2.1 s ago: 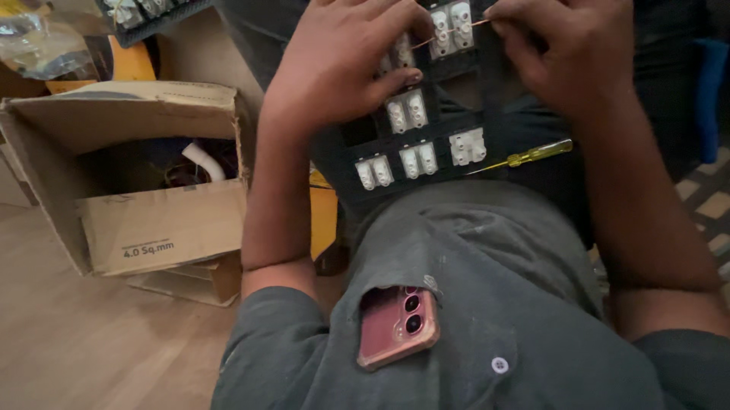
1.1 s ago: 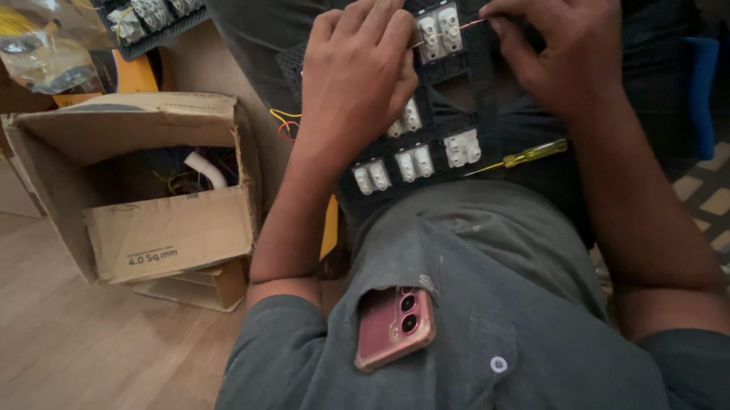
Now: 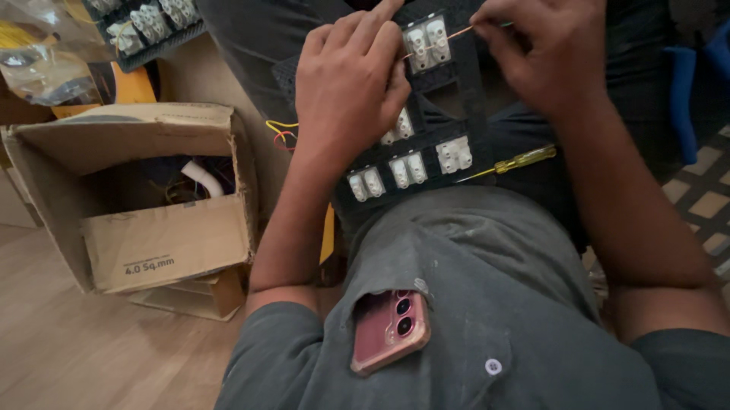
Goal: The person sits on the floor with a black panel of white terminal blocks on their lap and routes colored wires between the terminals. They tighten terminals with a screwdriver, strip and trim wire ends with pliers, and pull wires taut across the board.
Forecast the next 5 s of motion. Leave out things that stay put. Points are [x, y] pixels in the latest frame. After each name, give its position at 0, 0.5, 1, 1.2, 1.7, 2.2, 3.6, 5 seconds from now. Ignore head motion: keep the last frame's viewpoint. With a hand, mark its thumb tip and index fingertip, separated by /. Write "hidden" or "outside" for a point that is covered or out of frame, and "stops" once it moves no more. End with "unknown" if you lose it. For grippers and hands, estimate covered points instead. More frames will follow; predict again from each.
green wire with stripped copper end: [459, 33] [455, 32] [455, 36] [459, 36] [464, 35] [464, 40] [470, 43] [462, 35]
yellow screwdriver: [510, 164] [510, 164] [510, 164] [510, 164] [510, 164] [510, 164] [510, 164] [537, 143]
left hand: [396, 67]/[393, 45] [394, 72]/[392, 40] [399, 75]/[387, 25] [368, 83]/[357, 35] [356, 92]/[347, 52] [359, 85]/[358, 64] [368, 89]/[368, 77] [358, 83]/[359, 67]
right hand: [483, 30]/[486, 23] [491, 31]/[493, 32] [484, 40]/[485, 31] [498, 39]/[494, 34] [501, 40]/[498, 31] [503, 43]/[496, 41] [503, 47]/[498, 41] [571, 158]/[567, 134]

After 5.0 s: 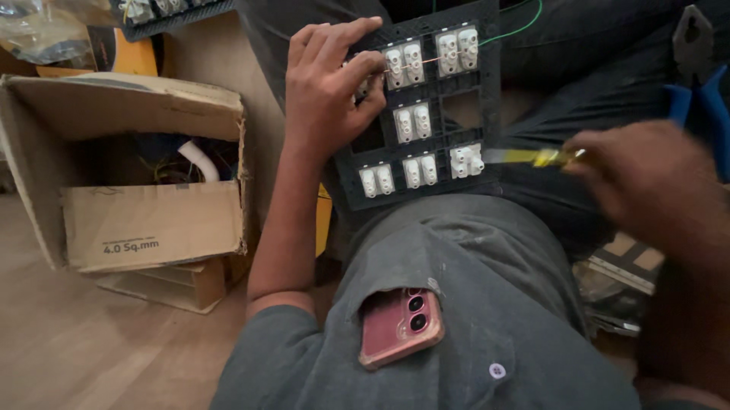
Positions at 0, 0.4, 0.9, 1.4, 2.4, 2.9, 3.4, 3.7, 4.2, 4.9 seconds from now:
black panel with white terminal blocks: [409, 116] [412, 114] [415, 113] [418, 114] [417, 113] [410, 110] [415, 113] [416, 113] [417, 112] [347, 51]
green wire with stripped copper end: [485, 41] [489, 41] [493, 38] [495, 38] [492, 38] [430, 53] [434, 55] [435, 55] [436, 54] outside
yellow screwdriver: [545, 157] [558, 84] [555, 37] [544, 45] [525, 39] [511, 19] [521, 26] [524, 24] [525, 16] outside
left hand: [372, 79]/[377, 62] [377, 78]/[378, 63] [380, 75]/[378, 63] [386, 75]/[383, 66] [384, 76]/[379, 65] [378, 71]/[374, 59] [382, 76]/[377, 66] [381, 74]/[376, 66] [387, 72]/[382, 64] [286, 8]/[281, 1]
right hand: [573, 176]/[570, 152] [578, 106]/[590, 77] [575, 70]/[586, 51] [549, 68]/[560, 43] [546, 68]/[515, 38] [511, 44]/outside [520, 41]/[544, 1] [519, 41]/outside [518, 35]/outside outside

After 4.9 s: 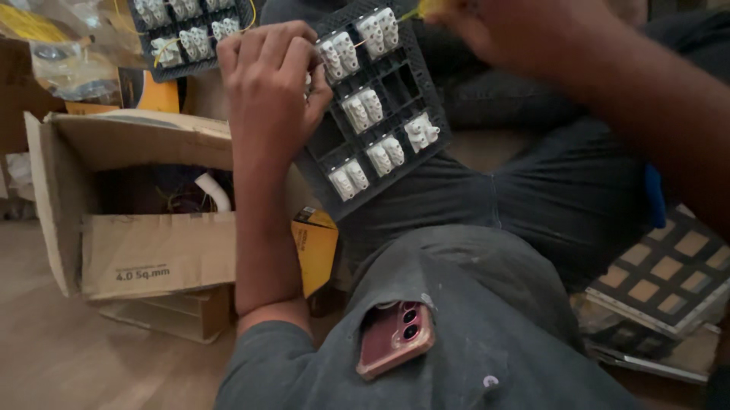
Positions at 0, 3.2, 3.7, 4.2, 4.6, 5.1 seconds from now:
black panel with white terminal blocks: [357, 106] [345, 95] [348, 92] [343, 85] [388, 135] [388, 138]
green wire with stripped copper end: [359, 44] hidden hidden hidden [416, 27] [417, 35]
yellow screwdriver: [425, 8] outside [405, 16] [432, 33] [453, 46] [433, 63]
left hand: [309, 73]/[306, 68] [343, 37]/[338, 8] [346, 32]/outside [344, 21]/outside [400, 83]/[400, 71] [400, 86]/[398, 73]
right hand: [441, 31]/[457, 10] [405, 7]/outside unknown

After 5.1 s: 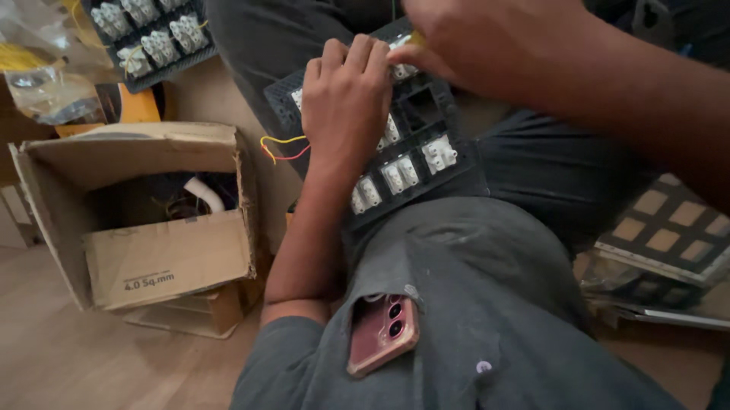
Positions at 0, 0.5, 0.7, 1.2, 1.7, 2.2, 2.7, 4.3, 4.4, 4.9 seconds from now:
green wire with stripped copper end: [394, 9] [394, 0] [394, 2] outside outside [395, 1] hidden [430, 38] [427, 38] [374, 62]
yellow screwdriver: [415, 39] [418, 39] [419, 40] [420, 40] [419, 38] [419, 42] [412, 47] hidden [421, 25] [378, 53]
left hand: [383, 69]/[379, 56] [383, 67]/[380, 48] [383, 71]/[381, 48] [384, 70]/[379, 50] [383, 71]/[380, 50] [385, 72]/[381, 48] [384, 71]/[379, 51] [342, 95]/[333, 60] [340, 99]/[331, 65] [336, 89]/[328, 76]
right hand: [414, 58]/[430, 16] [422, 51]/[440, 10] [418, 48]/[440, 10] [426, 50]/[445, 9] [420, 49]/outside [430, 50]/[446, 10] [412, 46]/[435, 14] unknown

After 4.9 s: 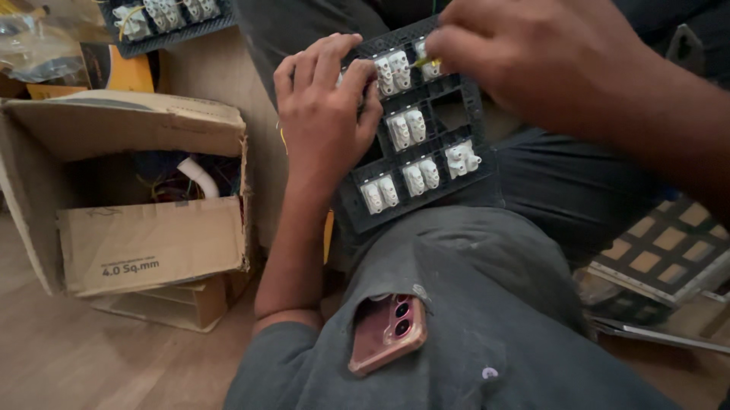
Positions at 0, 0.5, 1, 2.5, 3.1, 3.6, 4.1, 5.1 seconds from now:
black panel with white terminal blocks: [403, 123] [396, 120] [393, 114] [389, 109] [389, 110] [388, 109] [388, 111] [386, 105]
green wire with stripped copper end: [413, 65] hidden hidden outside hidden hidden hidden outside
yellow screwdriver: [431, 58] [424, 44] [418, 40] [412, 41] [414, 36] [410, 35] [406, 42] [384, 46]
left hand: [370, 87]/[365, 73] [364, 82]/[360, 68] [359, 78]/[356, 64] [357, 75]/[355, 62] [354, 75]/[351, 62] [354, 74]/[351, 63] [354, 73]/[350, 63] [353, 67]/[349, 41]
right hand: [456, 70]/[439, 46] [419, 67]/[434, 17] [410, 56]/[443, 22] [419, 43]/[446, 10] [412, 45]/[430, 8] [412, 50]/[442, 13] [415, 44]/[433, 15] [396, 53]/[402, 33]

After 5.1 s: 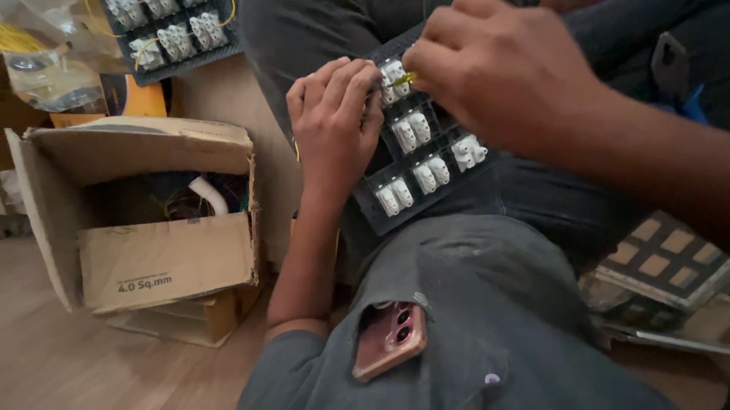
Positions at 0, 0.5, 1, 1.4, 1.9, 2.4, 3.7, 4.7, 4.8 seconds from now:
green wire with stripped copper end: [424, 9] [422, 14] [367, 97] [367, 97] [366, 95] stops
yellow screwdriver: [408, 77] [409, 72] [409, 68] [395, 80] [391, 85] [401, 73] [397, 76] [396, 70] [402, 67]
left hand: [376, 93]/[372, 71] [373, 95]/[371, 70] [371, 102]/[348, 50] [366, 104]/[345, 86] [366, 103]/[339, 89] [364, 100]/[340, 87] [364, 99]/[341, 85] stops
right hand: [419, 83]/[425, 66] [410, 99]/[419, 76] [406, 82]/[434, 49] [400, 84]/[421, 62] [396, 87]/[423, 66] [397, 86]/[427, 52] [400, 72]/[426, 45] [403, 77]/[429, 53] [404, 84]/[435, 57]

